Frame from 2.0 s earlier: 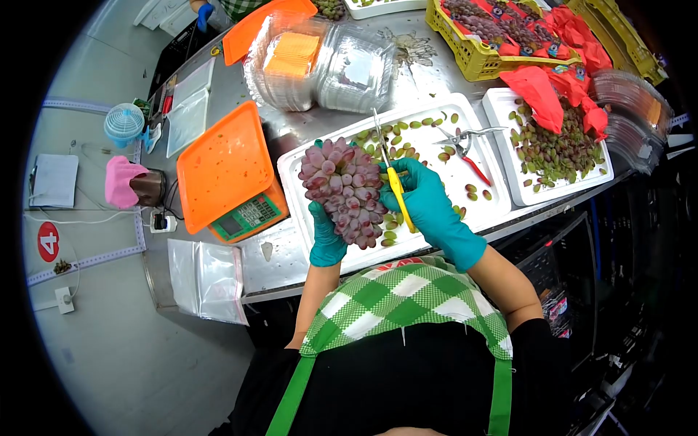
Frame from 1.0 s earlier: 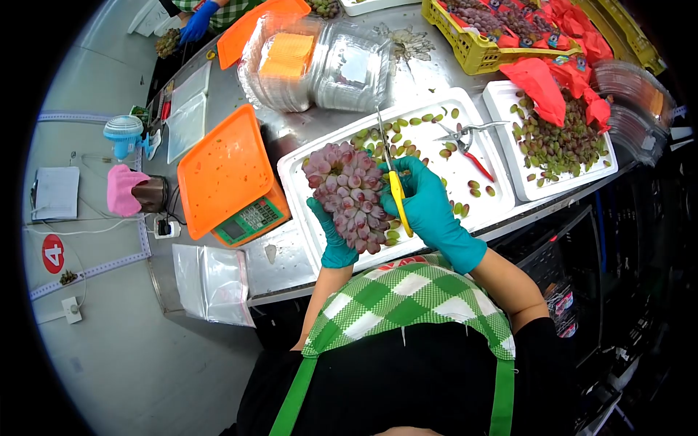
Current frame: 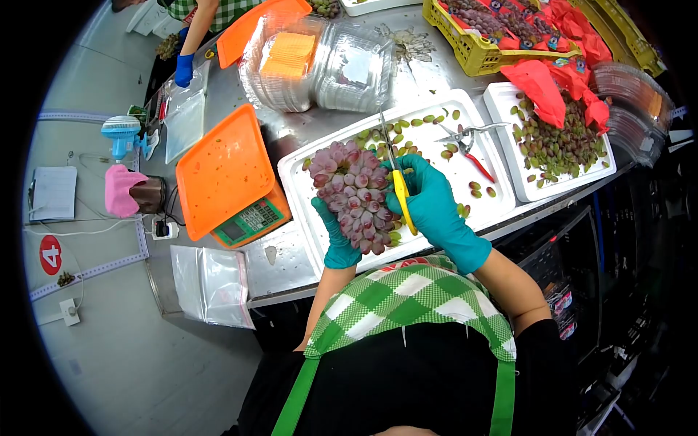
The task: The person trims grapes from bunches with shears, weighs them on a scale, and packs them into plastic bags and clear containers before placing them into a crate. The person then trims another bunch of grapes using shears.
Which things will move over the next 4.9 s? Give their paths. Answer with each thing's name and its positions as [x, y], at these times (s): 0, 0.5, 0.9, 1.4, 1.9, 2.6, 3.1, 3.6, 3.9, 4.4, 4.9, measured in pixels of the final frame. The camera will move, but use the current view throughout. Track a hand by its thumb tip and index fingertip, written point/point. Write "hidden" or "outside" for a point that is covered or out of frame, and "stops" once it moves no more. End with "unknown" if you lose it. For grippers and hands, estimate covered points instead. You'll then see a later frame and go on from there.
purple grape bunch: [354, 194] [342, 189] [327, 199] [333, 203] [336, 201] [337, 183] [346, 182] [322, 192] [329, 193] [332, 204] [333, 199]
yellow and teal scissors: [397, 174] [389, 176] [391, 195] hidden hidden [374, 217] [366, 219] [447, 173] [457, 181] [479, 193] [479, 193]
left hand: [310, 197]/[349, 162] [305, 191]/[340, 160] [317, 200]/[337, 177] [320, 199]/[340, 176] [319, 197]/[340, 172] [331, 188]/[347, 163] [348, 192]/[367, 168] [317, 188]/[340, 153] [298, 183]/[340, 141] [303, 193]/[346, 152] [328, 187]/[353, 154]
right hand: [384, 198]/[391, 173] [404, 185]/[391, 145] [434, 182]/[391, 156] [400, 191]/[386, 174] [390, 196]/[392, 194] [379, 218]/[358, 188] [368, 219]/[353, 189] [442, 190]/[454, 166] [446, 198]/[454, 188] [382, 210]/[381, 194] [395, 191]/[388, 149]

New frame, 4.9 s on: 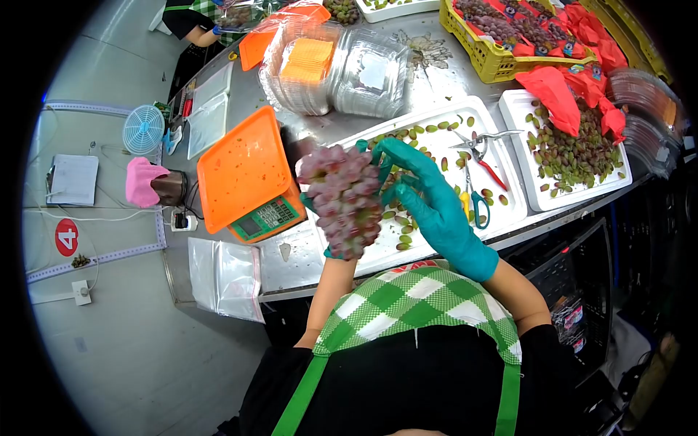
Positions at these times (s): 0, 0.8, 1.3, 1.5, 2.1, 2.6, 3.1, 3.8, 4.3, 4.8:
purple grape bunch: [342, 198] [409, 188] [446, 183] [446, 183] [460, 180] [455, 183] [452, 186] [457, 190] [458, 194] [439, 176]
left hand: [338, 187]/[363, 156] [479, 270]/[491, 256] [492, 335]/[517, 329] [503, 319]/[532, 314] [418, 204]/[422, 186] [437, 200]/[422, 188] [446, 200]/[427, 190] [417, 179]/[409, 149] [440, 177]/[434, 141] [390, 189]/[378, 152]

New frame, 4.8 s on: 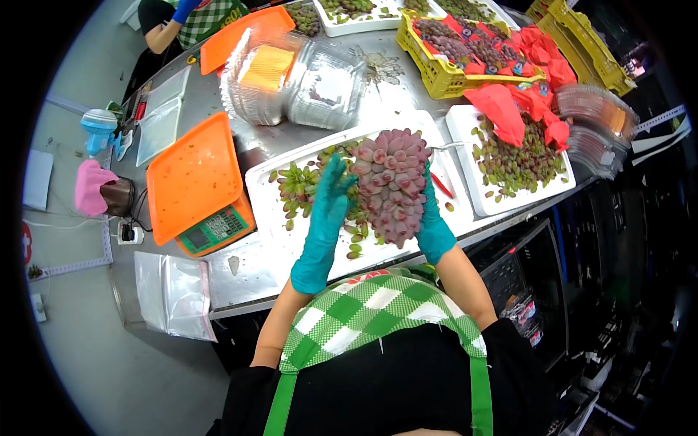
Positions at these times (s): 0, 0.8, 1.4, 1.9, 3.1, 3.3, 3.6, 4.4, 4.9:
purple grape bunch: [390, 183] [207, 211] [180, 177] [178, 174] [178, 174] [178, 174] [178, 174] [178, 167] [173, 190]
red-handled metal shears: [435, 161] [435, 161] [435, 161] [435, 161] [435, 161] [435, 161] [438, 152] [223, 163] [210, 171]
left hand: [349, 193]/[335, 158] [169, 230]/[193, 196] [169, 180]/[175, 160] [141, 255]/[143, 247] [248, 260]/[247, 249] [212, 244]/[211, 235] [177, 218]/[170, 206] [172, 180]/[177, 142] [156, 202]/[172, 175]
right hand: [415, 163]/[384, 156] [213, 241]/[203, 178] [179, 197]/[187, 174] [265, 194]/[264, 184] [437, 178]/[440, 137] [438, 182]/[435, 137] [436, 174]/[445, 146] [199, 172]/[200, 171] [183, 195]/[176, 175]

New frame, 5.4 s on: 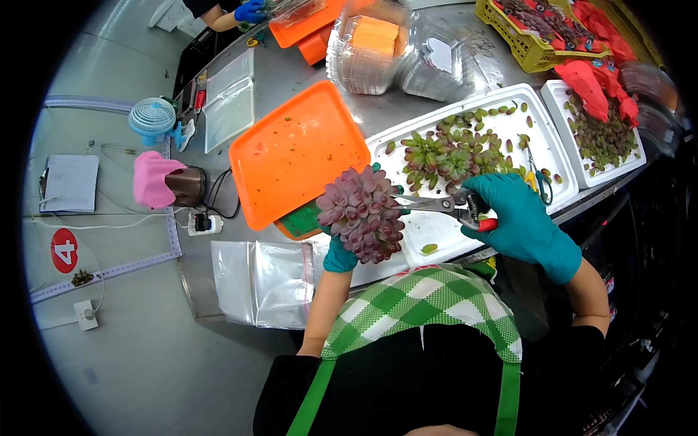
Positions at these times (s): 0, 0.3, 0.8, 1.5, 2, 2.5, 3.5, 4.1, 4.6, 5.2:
purple grape bunch: [362, 213] [345, 220] [342, 228] [339, 224] [372, 198] [375, 203] [378, 204] [409, 214] [417, 209] [425, 214]
red-handled metal shears: [455, 206] [438, 234] [420, 231] [411, 209] [436, 187] [411, 190] [449, 175] [456, 211] [459, 216] [468, 207]
left hand: [346, 192]/[373, 171] [326, 202]/[349, 181] [323, 208]/[346, 190] [318, 198]/[340, 178] [336, 185]/[364, 171] [338, 194]/[366, 178] [350, 209]/[362, 192] [415, 214]/[384, 186] [436, 227]/[396, 181] [435, 229]/[403, 183]
right hand: [469, 230]/[467, 192] [449, 263]/[455, 230] [443, 252]/[455, 226] [449, 223]/[450, 195] [451, 213]/[456, 181] [457, 202]/[464, 187] [459, 174]/[457, 175] [466, 228]/[472, 203] [465, 229]/[473, 208] [481, 219]/[485, 201]

